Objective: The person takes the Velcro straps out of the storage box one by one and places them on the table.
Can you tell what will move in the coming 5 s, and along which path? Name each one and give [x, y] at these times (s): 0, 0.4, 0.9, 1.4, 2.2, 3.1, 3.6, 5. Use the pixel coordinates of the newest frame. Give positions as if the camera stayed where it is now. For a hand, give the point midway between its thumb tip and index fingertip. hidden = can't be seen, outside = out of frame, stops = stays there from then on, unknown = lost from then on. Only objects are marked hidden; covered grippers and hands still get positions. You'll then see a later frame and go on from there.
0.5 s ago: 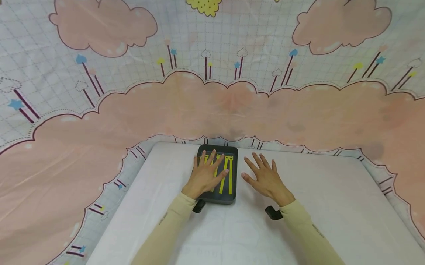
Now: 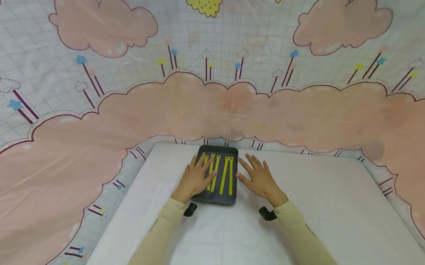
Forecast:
left hand: [210, 164] [199, 164] [189, 165] [185, 169] [187, 175] stops
right hand: [233, 166] [229, 167] [223, 168] [215, 168] [202, 169] [194, 173] [194, 176] [194, 176]

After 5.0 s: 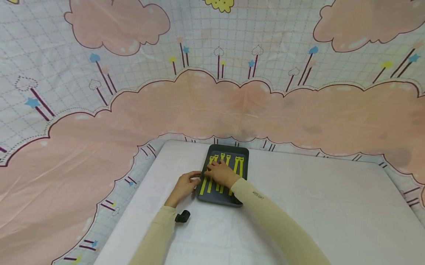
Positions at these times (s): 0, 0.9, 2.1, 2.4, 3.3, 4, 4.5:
yellow Velcro strap: [212, 176] [209, 171] [220, 163] [222, 162] [232, 164] [248, 165] [256, 167]
right hand: [204, 175] [205, 172] [212, 161] [215, 158] [228, 155] [245, 156] [252, 158]

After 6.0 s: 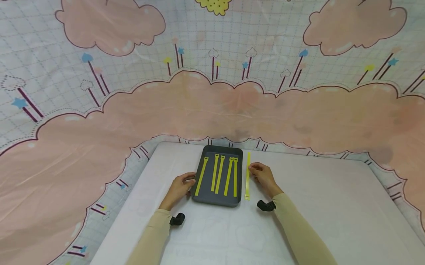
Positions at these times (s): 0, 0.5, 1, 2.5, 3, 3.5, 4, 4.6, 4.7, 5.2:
right hand: [245, 167] [245, 168] [246, 167] [242, 161] [234, 163] [224, 168] [216, 172] [210, 175] [210, 175] [207, 173]

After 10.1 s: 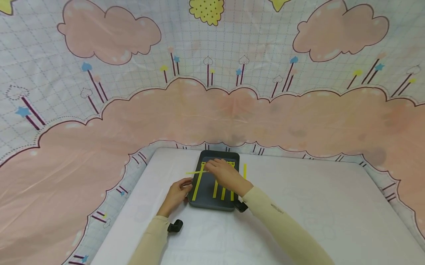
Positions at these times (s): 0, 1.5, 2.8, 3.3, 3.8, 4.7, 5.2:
yellow Velcro strap: [210, 171] [230, 167] [248, 171] [254, 175] [253, 180] stops
right hand: [204, 172] [222, 165] [244, 167] [249, 172] [250, 175] stops

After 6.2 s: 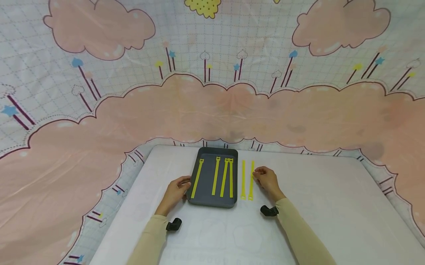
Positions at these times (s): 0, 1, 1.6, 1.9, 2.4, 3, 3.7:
right hand: [250, 172] [251, 164] [247, 161] [245, 161] [236, 162] [225, 169] [213, 177]

